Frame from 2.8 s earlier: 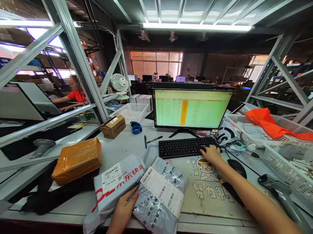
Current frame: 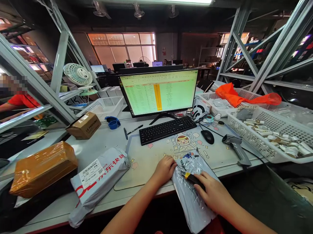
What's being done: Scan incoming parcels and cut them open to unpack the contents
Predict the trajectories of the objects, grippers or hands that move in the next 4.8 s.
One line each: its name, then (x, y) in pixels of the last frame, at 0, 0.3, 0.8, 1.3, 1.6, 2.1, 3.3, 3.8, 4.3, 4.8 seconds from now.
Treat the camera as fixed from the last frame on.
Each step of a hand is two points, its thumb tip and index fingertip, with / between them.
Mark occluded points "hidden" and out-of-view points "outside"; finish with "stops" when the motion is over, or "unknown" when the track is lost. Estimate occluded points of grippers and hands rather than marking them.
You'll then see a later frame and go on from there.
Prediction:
gray plastic mailer parcel with black print: (195, 189) (198, 189) (199, 180) (200, 178) (203, 185) (202, 184) (204, 189) (204, 200) (191, 205) (169, 171)
black and yellow utility knife: (194, 180) (190, 177) (195, 165) (194, 170) (195, 170) (213, 145) (214, 154) (214, 154) (214, 154) (206, 151)
left hand: (176, 164)/(176, 167) (175, 164)/(175, 167) (174, 165)/(176, 169) (177, 164)/(176, 166) (179, 167)/(178, 170) (177, 164)/(176, 168) (180, 174)/(183, 171) outside (172, 221)/(160, 228) (150, 185)/(149, 183)
right hand: (196, 183)/(192, 176) (192, 180)/(190, 171) (202, 164)/(200, 158) (198, 173)/(194, 165) (198, 172)/(192, 164) (212, 147)/(211, 142) (187, 181)/(185, 183) outside (193, 201)/(190, 190) (209, 154)/(210, 150)

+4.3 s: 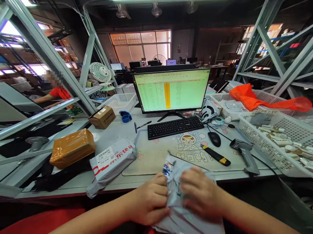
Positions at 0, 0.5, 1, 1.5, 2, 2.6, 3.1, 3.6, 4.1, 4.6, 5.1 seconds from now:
gray plastic mailer parcel with black print: (187, 198) (171, 166) (167, 165) (169, 166) (173, 177) (168, 174) (172, 193) (175, 201) (179, 204) (177, 188) (176, 185)
black and yellow utility knife: (217, 156) (211, 153) (168, 177) (164, 173) (197, 123) (216, 151) stops
left hand: (167, 207)/(156, 211) (153, 176)/(152, 173) (154, 185)/(151, 171) (156, 186)/(151, 173) (156, 187)/(152, 177) (160, 180)/(158, 187) (159, 213)/(150, 222) (162, 225)/(152, 221) outside (158, 206)/(153, 210) (158, 171)/(158, 173)
right hand: (190, 196)/(188, 186) (213, 156)/(215, 153) (176, 181)/(167, 173) (168, 175)/(163, 168) (193, 129)/(196, 122) (170, 192)/(163, 181) (169, 218)/(177, 217) (172, 228)/(187, 220) (199, 228)/(218, 232) (167, 178)/(163, 169) (169, 168)/(170, 171)

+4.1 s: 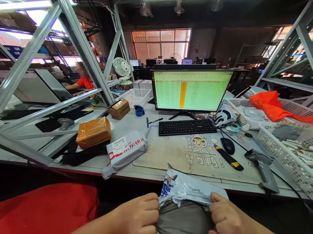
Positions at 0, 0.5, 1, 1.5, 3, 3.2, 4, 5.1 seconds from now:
gray plastic mailer parcel with black print: (188, 201) (184, 187) (183, 184) (182, 180) (182, 183) (183, 185) (184, 185) (178, 172)
black and yellow utility knife: (229, 159) (229, 159) (229, 159) (224, 155) (191, 153) (223, 143) (220, 156) (248, 140)
left hand: outside (165, 199)/(159, 202) (166, 167)/(166, 169) (166, 161)/(164, 157) (167, 156)/(168, 159) (169, 156)/(169, 159) (168, 155)/(168, 158) (156, 155)/(157, 158)
right hand: (206, 230)/outside (175, 175)/(172, 165) (177, 166)/(178, 169) (222, 162)/(225, 158) (191, 157)/(192, 150) (212, 146)/(211, 140) (219, 156)/(219, 151) (237, 140)/(241, 139)

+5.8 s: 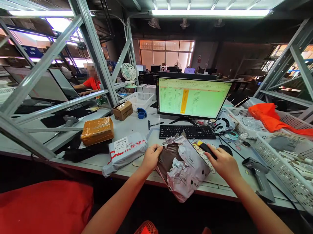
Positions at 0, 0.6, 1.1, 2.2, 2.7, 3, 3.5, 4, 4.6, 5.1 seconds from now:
gray plastic mailer parcel with black print: (182, 166) (180, 159) (180, 174) (181, 179) (188, 191) (188, 195) (187, 198) (189, 181) (188, 184) (187, 201)
black and yellow utility knife: (208, 150) (217, 161) stops
right hand: (205, 154)/(206, 146) (190, 159)/(186, 151) (177, 154)/(174, 155) (179, 174)/(180, 177) (185, 181)/(190, 185) (193, 208)/(205, 207) (217, 212)/(233, 228) (193, 168)/(196, 172) (191, 158)/(189, 159) (198, 219)/(213, 222)

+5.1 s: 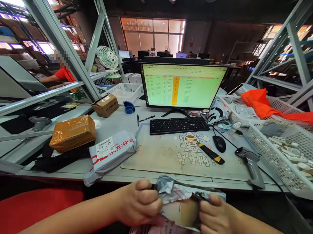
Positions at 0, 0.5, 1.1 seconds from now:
gray plastic mailer parcel with black print: (180, 208) (164, 202) (168, 219)
left hand: (160, 221)/(155, 215) (160, 172)/(151, 181) (165, 211)/(150, 214)
right hand: (193, 227)/(209, 228) (183, 191)/(187, 197) (173, 188)/(177, 198)

